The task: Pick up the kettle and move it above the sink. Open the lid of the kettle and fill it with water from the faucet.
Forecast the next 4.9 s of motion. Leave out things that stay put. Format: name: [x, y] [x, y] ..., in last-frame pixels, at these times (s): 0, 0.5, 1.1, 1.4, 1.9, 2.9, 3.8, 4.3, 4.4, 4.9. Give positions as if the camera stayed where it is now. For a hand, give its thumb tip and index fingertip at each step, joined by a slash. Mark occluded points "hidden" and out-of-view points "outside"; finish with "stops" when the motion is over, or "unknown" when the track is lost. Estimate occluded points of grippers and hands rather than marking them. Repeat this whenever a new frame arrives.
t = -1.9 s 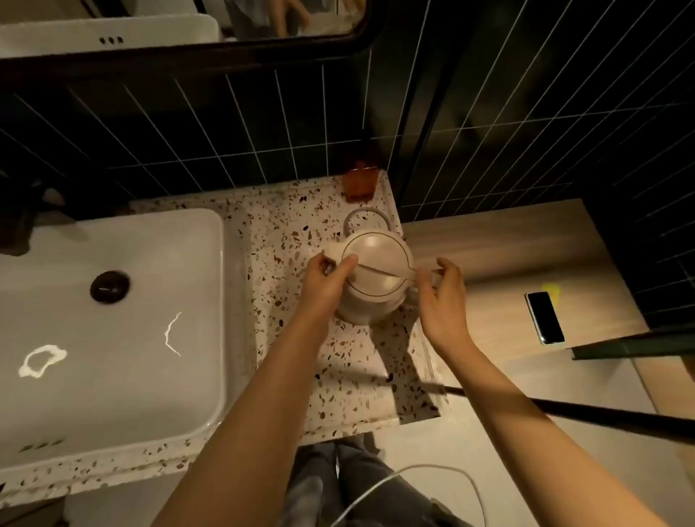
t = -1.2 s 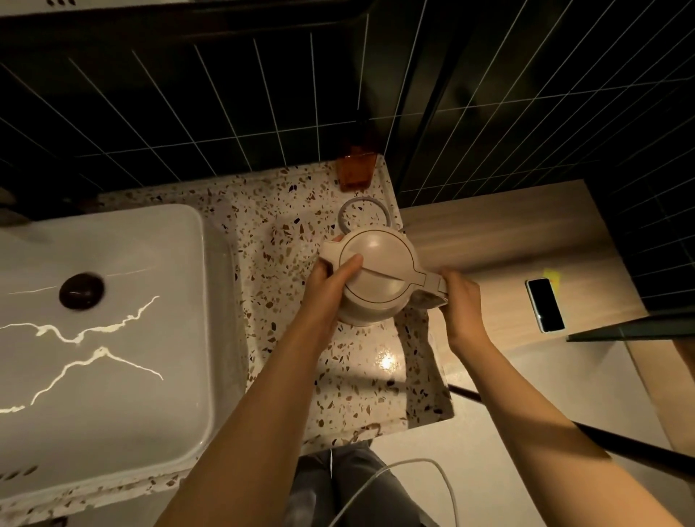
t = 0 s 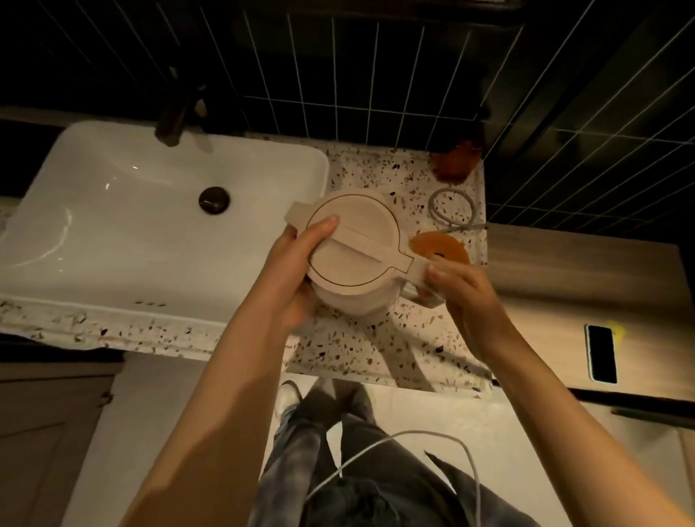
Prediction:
beige electric kettle with hinged lid: [355, 253] [175, 261] [24, 263] [29, 238] [79, 195] [119, 191] [171, 177] [178, 175] [182, 178] [193, 180]
left hand: [337, 221]/[334, 213] [133, 218]/[165, 212] outside/[10, 207] outside [30, 135]/[28, 128] [78, 144]/[85, 136] [156, 143]/[169, 146] [158, 155]/[143, 157] [159, 160]/[144, 159] [153, 123]/[145, 90]
right hand: [426, 267]/[422, 298] [236, 259]/[254, 303] [80, 249]/[113, 290] [80, 216]/[96, 262] [114, 173]/[143, 218] [156, 172]/[158, 210] [207, 149]/[194, 170] [221, 169]/[213, 190] [224, 174]/[220, 197] [232, 174]/[224, 188]

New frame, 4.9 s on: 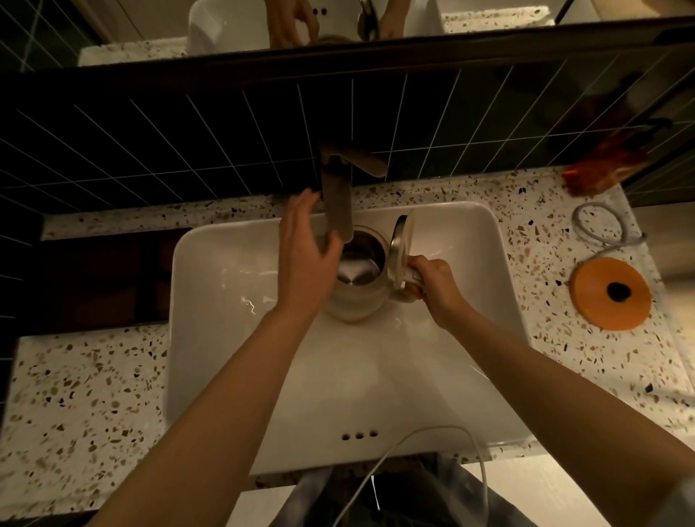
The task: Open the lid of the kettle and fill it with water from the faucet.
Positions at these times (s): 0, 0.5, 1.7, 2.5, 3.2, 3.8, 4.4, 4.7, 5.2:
metal faucet lever: [359, 161] [373, 167] [354, 157] stops
left hand: [336, 230]/[314, 192] [375, 187]/[369, 148] [308, 239]/[305, 234] [311, 249]/[321, 247] [310, 245]/[322, 247] stops
right hand: [407, 258]/[399, 275] [404, 260]/[408, 284] [403, 259]/[412, 287] [403, 260]/[403, 290] [404, 260]/[406, 293] [403, 259]/[400, 291] [404, 259]/[395, 286] [402, 258]/[393, 280] [403, 258]/[401, 282]

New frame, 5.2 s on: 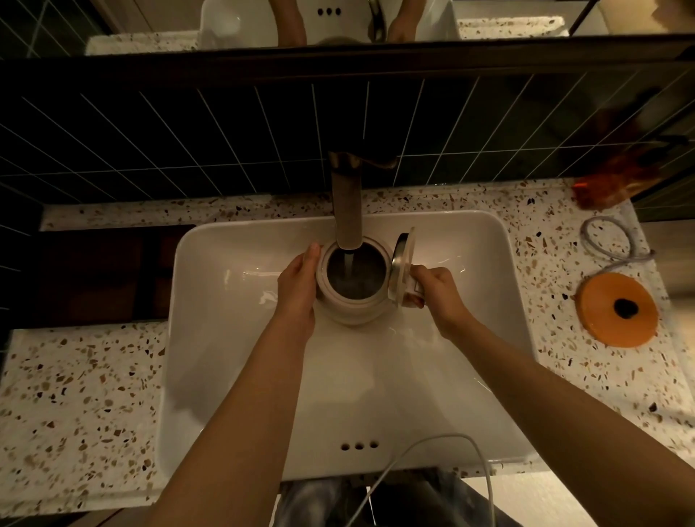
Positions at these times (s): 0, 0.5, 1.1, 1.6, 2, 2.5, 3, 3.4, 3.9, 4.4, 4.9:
left hand: [318, 244]/[329, 250] [318, 244]/[330, 250] [320, 242]/[328, 249] [319, 244]/[327, 251] [321, 243]/[326, 251] [322, 241]/[326, 251] [320, 243]/[327, 250] [363, 194]/[356, 140] [378, 201]/[394, 155] [320, 203]/[304, 169] [285, 259]/[327, 255]

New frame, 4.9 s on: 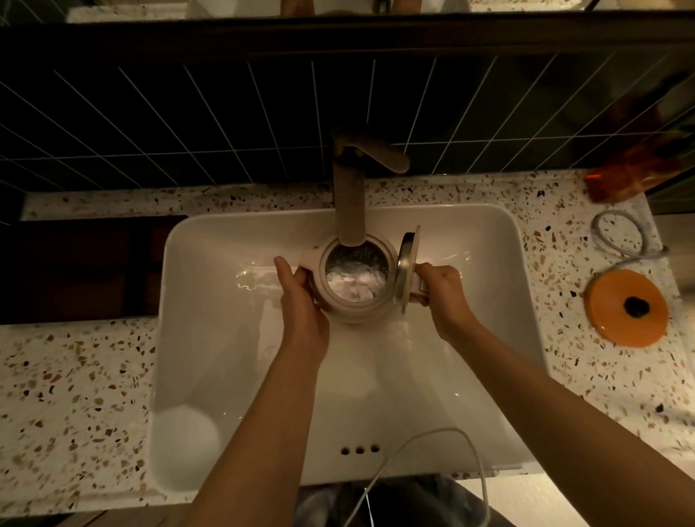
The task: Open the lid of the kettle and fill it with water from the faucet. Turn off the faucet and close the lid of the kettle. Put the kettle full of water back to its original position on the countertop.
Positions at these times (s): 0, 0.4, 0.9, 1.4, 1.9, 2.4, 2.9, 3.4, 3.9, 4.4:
beige electric kettle with hinged lid: [356, 278] [357, 301] [365, 332] [378, 393] [425, 411] [584, 402] outside outside outside outside
left hand: [282, 254]/[327, 251] [289, 276]/[326, 277] [308, 293]/[263, 257] [381, 373]/[356, 316] [432, 415]/[331, 292] [560, 381]/[494, 306] outside/[692, 297] outside outside outside
right hand: [415, 267]/[410, 288] [418, 286]/[422, 329] [444, 331]/[436, 366] [450, 391]/[435, 423] [508, 409]/[492, 462] outside outside outside outside outside

